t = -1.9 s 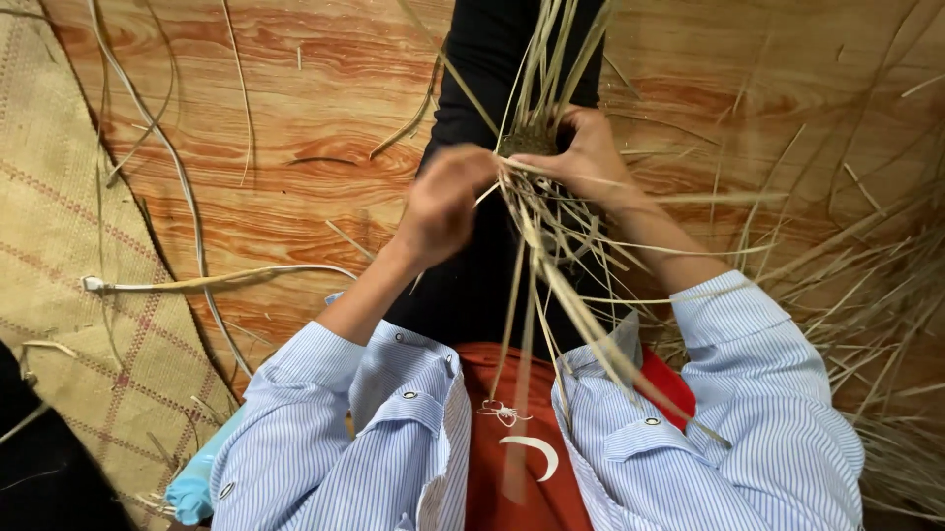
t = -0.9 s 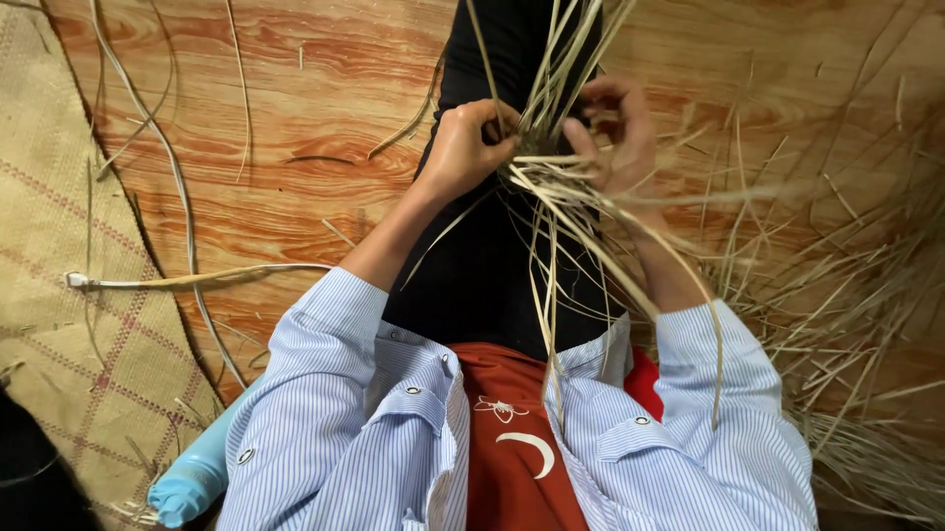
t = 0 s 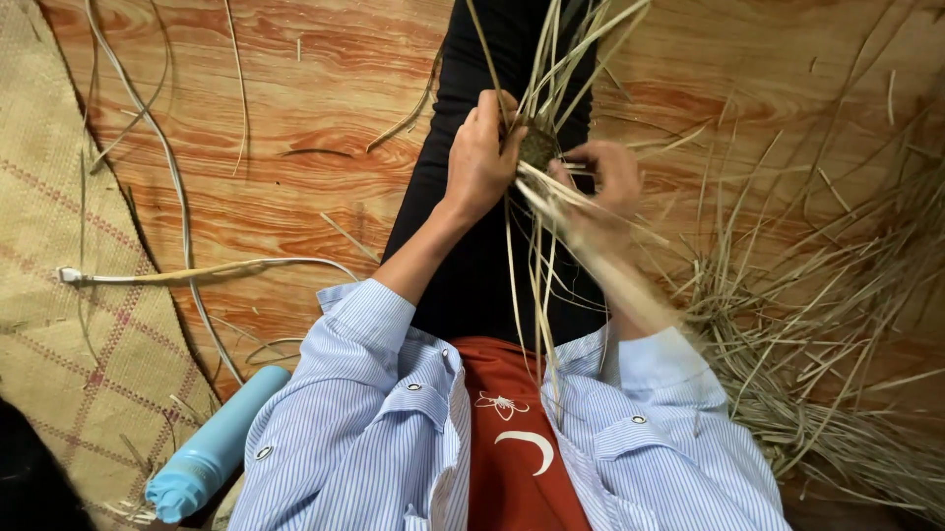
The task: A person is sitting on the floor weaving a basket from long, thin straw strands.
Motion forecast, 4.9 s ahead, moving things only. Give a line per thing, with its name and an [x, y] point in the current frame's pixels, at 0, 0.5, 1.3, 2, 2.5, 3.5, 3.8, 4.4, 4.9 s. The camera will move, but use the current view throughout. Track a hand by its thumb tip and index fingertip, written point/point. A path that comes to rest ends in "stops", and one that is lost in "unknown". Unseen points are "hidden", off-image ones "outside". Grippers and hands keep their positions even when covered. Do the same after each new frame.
left hand: [519, 134]/[512, 110] [527, 158]/[515, 76] [532, 145]/[516, 76] [531, 139]/[524, 104] [519, 143]/[516, 97] [516, 143]/[512, 107] [517, 137]/[511, 109] [502, 150]/[516, 141] [514, 144]/[517, 135]
right hand: [549, 165]/[566, 159] [556, 148]/[575, 108] [553, 145]/[561, 129] [541, 148]/[555, 144] [542, 139]/[549, 127] [541, 138]/[543, 127] [539, 136]/[547, 129] [531, 143]/[535, 117] [534, 156]/[565, 149]

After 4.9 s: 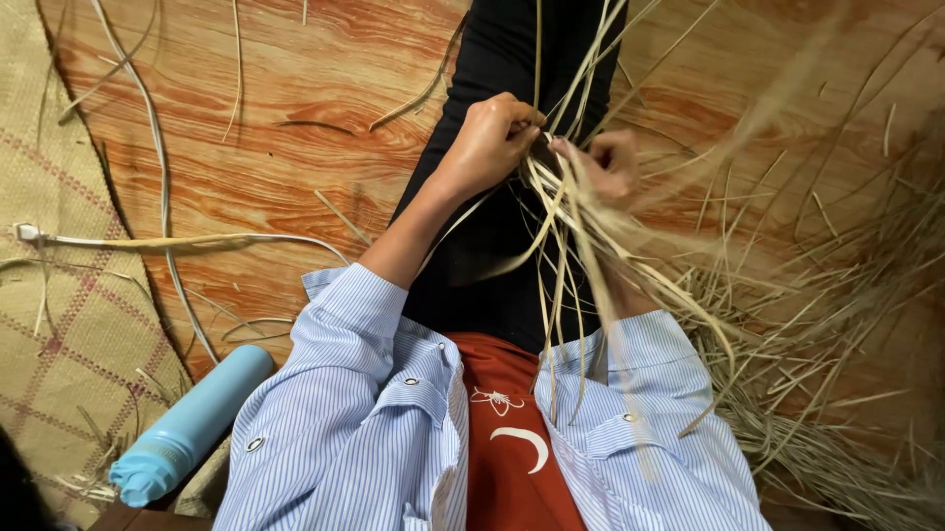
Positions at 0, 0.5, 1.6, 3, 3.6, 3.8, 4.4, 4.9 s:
left hand: [533, 135]/[537, 126] [560, 163]/[548, 139] [558, 149]/[551, 138] [546, 142]/[543, 137] [522, 152]/[522, 150] [526, 154]/[527, 150] [524, 154]/[528, 156] [522, 157]/[516, 156]
right hand: [553, 149]/[585, 146] [558, 152]/[573, 154] [550, 179]/[552, 165] [552, 153]/[560, 149] [544, 154]/[552, 155] [544, 153]/[553, 153] [528, 163]/[540, 158] [532, 164]/[538, 159]

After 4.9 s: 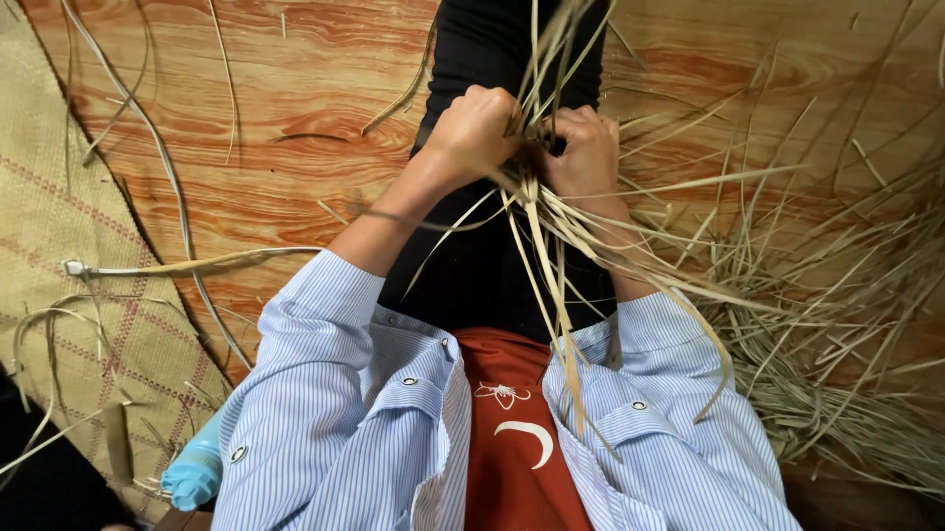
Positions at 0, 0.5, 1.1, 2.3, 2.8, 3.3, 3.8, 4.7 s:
partly woven straw basket with long loose strands: [529, 148] [527, 147] [527, 140] [560, 136] [550, 152] [545, 150] [537, 158] [538, 152]
left hand: [510, 142]/[504, 141] [506, 131]/[509, 124] [522, 136]/[509, 125] [513, 140]/[519, 132] [510, 146]/[516, 131] [511, 131]/[513, 127] [510, 125]/[509, 115] [510, 125]/[515, 99]
right hand: [525, 147]/[532, 141] [526, 144]/[538, 139] [526, 138]/[532, 132] [549, 97]/[569, 83] [554, 152]/[549, 131] [524, 205]/[511, 188] [496, 237]/[498, 225] [710, 479]/[675, 465]

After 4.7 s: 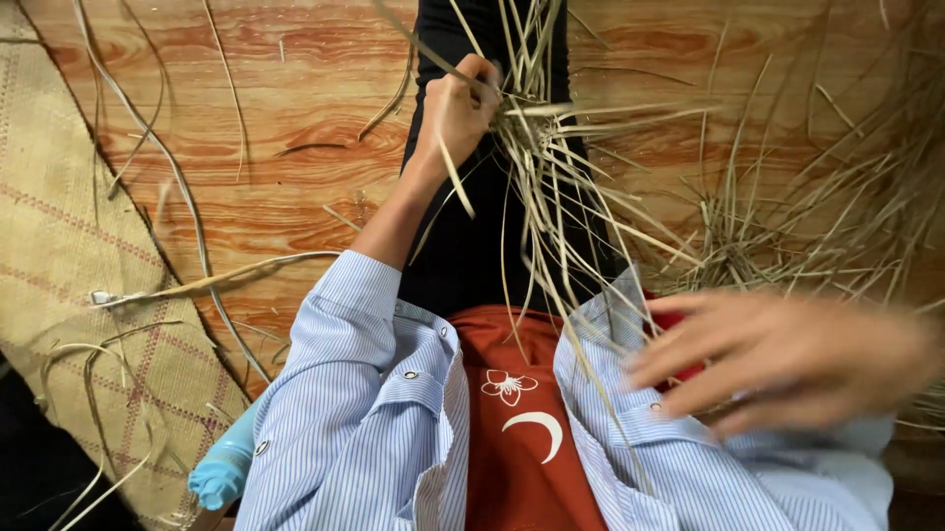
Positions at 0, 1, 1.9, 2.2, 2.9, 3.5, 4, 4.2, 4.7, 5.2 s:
partly woven straw basket with long loose strands: [523, 121] [529, 126] [574, 101] [573, 103] [574, 106] [584, 109] [551, 115] [517, 139] [505, 143] [526, 136]
left hand: [493, 98]/[493, 71] [507, 89]/[499, 73] [535, 124]/[560, 85] [537, 128]/[567, 105] [574, 94]/[526, 112] [594, 104]/[574, 104] [493, 112]/[481, 94] [373, 85]/[315, 48] [505, 118]/[503, 103] [523, 122]/[527, 111]
right hand: [708, 403]/[669, 390] [532, 115]/[530, 105] [600, 61]/[591, 63] [578, 66]/[571, 71] [582, 63]/[568, 69] [580, 62]/[573, 74] [551, 94]/[541, 73] [513, 146]/[492, 115] [454, 192]/[460, 182] [552, 122]/[551, 116]

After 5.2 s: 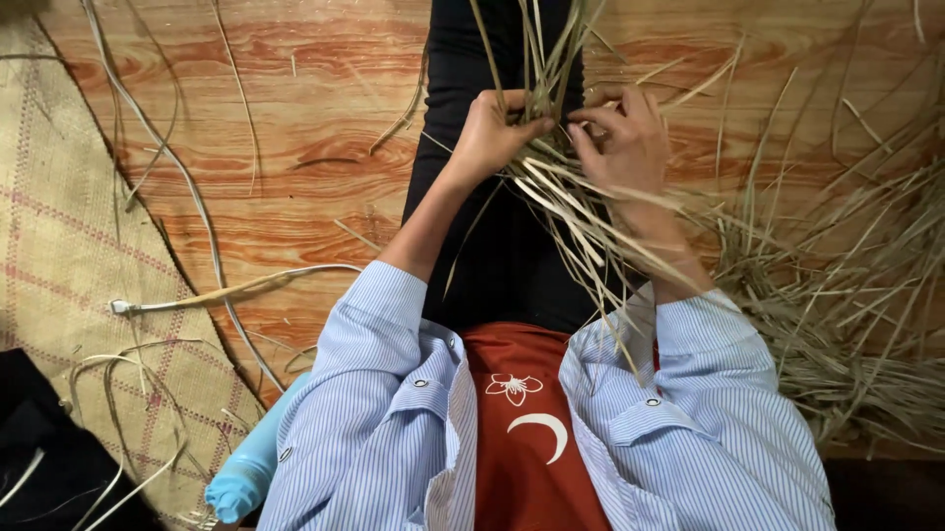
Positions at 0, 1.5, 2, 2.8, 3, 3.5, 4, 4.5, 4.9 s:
partly woven straw basket with long loose strands: [549, 142] [547, 133] [547, 131] [543, 132] [541, 133] [541, 129] [534, 127] [525, 135] [522, 137]
left hand: [547, 128]/[551, 117] [536, 131]/[549, 123] [543, 124]/[549, 110] [533, 124]/[537, 107] [527, 129]/[536, 105] [531, 130]/[529, 98] [534, 123]/[530, 107] [514, 131]/[510, 118] [517, 134]/[516, 119]
right hand: [576, 127]/[575, 121] [571, 142]/[568, 133] [519, 219]/[513, 205] [564, 122]/[567, 100] [557, 123]/[559, 104] [562, 120]/[567, 103] [543, 124]/[548, 111] [539, 126]/[544, 116] [534, 120]/[541, 118]

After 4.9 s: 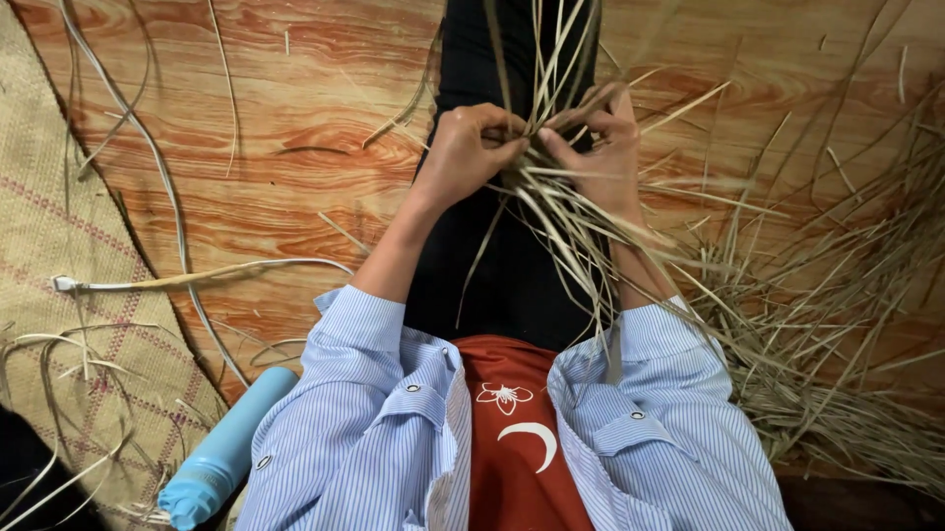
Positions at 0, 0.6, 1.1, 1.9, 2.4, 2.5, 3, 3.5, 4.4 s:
partly woven straw basket with long loose strands: [529, 150] [523, 151] [528, 155] [535, 159] [565, 152] [565, 151] [561, 144] [552, 139] [552, 142]
left hand: [524, 147]/[524, 132] [515, 152]/[515, 140] [514, 141]/[513, 129] [539, 148]/[536, 140] [570, 134]/[570, 122] [571, 134]/[572, 124] [558, 137]/[557, 126] [543, 126]/[546, 117] [543, 127]/[550, 115]
right hand: [541, 136]/[548, 134] [522, 136]/[534, 124] [520, 157]/[535, 144] [522, 196]/[513, 178] [594, 145]/[599, 147] [594, 142]/[602, 144] [580, 125]/[582, 117] [568, 123]/[592, 96] [567, 121]/[584, 98]

